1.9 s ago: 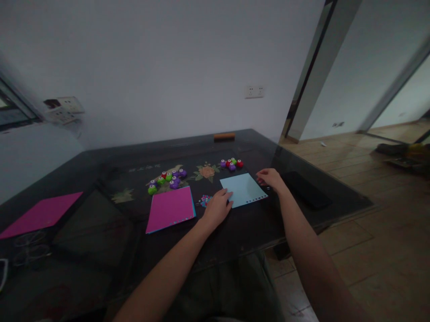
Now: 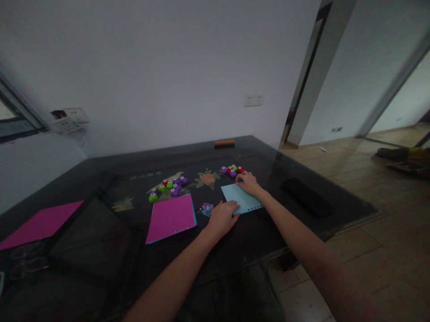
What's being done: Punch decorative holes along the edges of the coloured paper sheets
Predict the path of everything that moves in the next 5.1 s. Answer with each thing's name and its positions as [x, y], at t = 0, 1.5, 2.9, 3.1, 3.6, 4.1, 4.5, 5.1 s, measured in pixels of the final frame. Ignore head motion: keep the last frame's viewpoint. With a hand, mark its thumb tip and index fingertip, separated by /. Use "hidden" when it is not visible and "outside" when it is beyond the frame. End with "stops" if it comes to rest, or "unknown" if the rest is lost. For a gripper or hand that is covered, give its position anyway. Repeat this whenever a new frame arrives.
light blue paper sheet: [242, 198] [246, 197] [246, 197] [241, 197] [241, 198] [228, 202] stops
left hand: [238, 215]/[241, 207] [156, 201]/[159, 198] [158, 203]/[161, 199] [158, 204]/[161, 200] [164, 205]/[164, 201] [166, 206]/[163, 201] [164, 210]/[162, 201] [164, 210]/[161, 201]
right hand: [238, 183]/[237, 182] [222, 193]/[220, 188] [226, 193]/[224, 187] [242, 183]/[242, 180] [248, 182]/[246, 181] [225, 182]/[223, 181] [180, 211]/[182, 194] [179, 211]/[181, 196]

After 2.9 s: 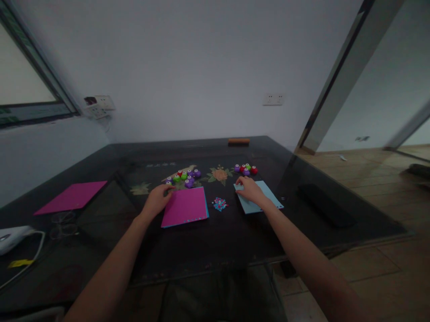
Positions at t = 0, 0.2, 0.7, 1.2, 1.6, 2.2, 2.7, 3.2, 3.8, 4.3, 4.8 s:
magenta paper sheet: [185, 206] [185, 206] [185, 206] [185, 206] [185, 206] [185, 205] [184, 202] [183, 195] [188, 175] [211, 182] [214, 183]
left hand: [173, 192]/[175, 189] [174, 192]/[176, 189] [178, 194]/[178, 191] [180, 196]/[177, 190] [178, 199]/[176, 191] [178, 199]/[176, 190] [178, 194]/[174, 184] [173, 190]/[174, 187] [175, 184]/[176, 188] [198, 194]/[196, 203] [200, 196]/[198, 205]
right hand: [238, 190]/[237, 185] [256, 183]/[255, 180] [262, 182]/[259, 181] [239, 179]/[237, 178] [193, 201]/[195, 186] [192, 202]/[194, 187] [193, 202]/[197, 186] [196, 187]/[200, 180] [200, 181]/[202, 183] [220, 194]/[221, 196] [220, 197]/[219, 194]

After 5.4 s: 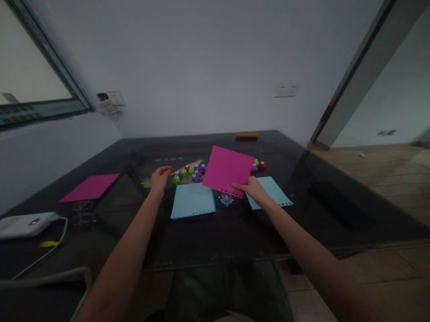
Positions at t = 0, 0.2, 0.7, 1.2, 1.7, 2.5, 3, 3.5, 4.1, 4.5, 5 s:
magenta paper sheet: [228, 171] [229, 170] [230, 171] [230, 171] [232, 170] [245, 156] [243, 157] [241, 159] [233, 166] stops
green craft hole punch: [177, 180] [177, 180] [176, 179] [177, 175] [191, 175] [221, 177] [222, 182] stops
left hand: [170, 171]/[171, 168] [172, 174]/[172, 173] [179, 182]/[176, 178] [180, 177]/[177, 174] [195, 177]/[195, 172] [222, 180]/[222, 177] [225, 186]/[222, 180] [226, 187]/[224, 179] [224, 184]/[222, 182] stops
right hand: [232, 185]/[231, 179] [233, 184]/[233, 179] [233, 184]/[233, 179] [233, 184]/[233, 179] [234, 182]/[235, 178] [243, 172]/[244, 169] [242, 173]/[243, 170] [240, 174]/[240, 171] [238, 178]/[237, 174] [237, 179]/[237, 177] [238, 179]/[238, 180]

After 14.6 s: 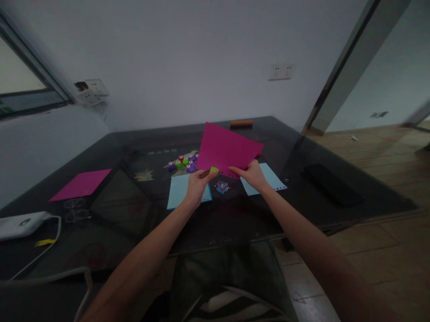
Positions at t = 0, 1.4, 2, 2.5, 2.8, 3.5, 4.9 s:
magenta paper sheet: [227, 151] [232, 149] [233, 148] [233, 148] [233, 148] [234, 147] [251, 136]
green craft hole punch: [214, 171] [219, 175] [217, 181] [216, 183] [215, 182] [213, 180] [220, 174]
left hand: [217, 172]/[216, 170] [223, 178]/[221, 172] [221, 186]/[221, 178] [212, 190]/[223, 177] [209, 189]/[224, 175] [208, 188]/[219, 177] [222, 178]/[223, 170]
right hand: [229, 168]/[230, 165] [234, 163]/[235, 157] [235, 162]/[237, 157] [235, 161]/[236, 158] [235, 161]/[236, 157] [236, 161]/[236, 157] [251, 150]/[250, 148]

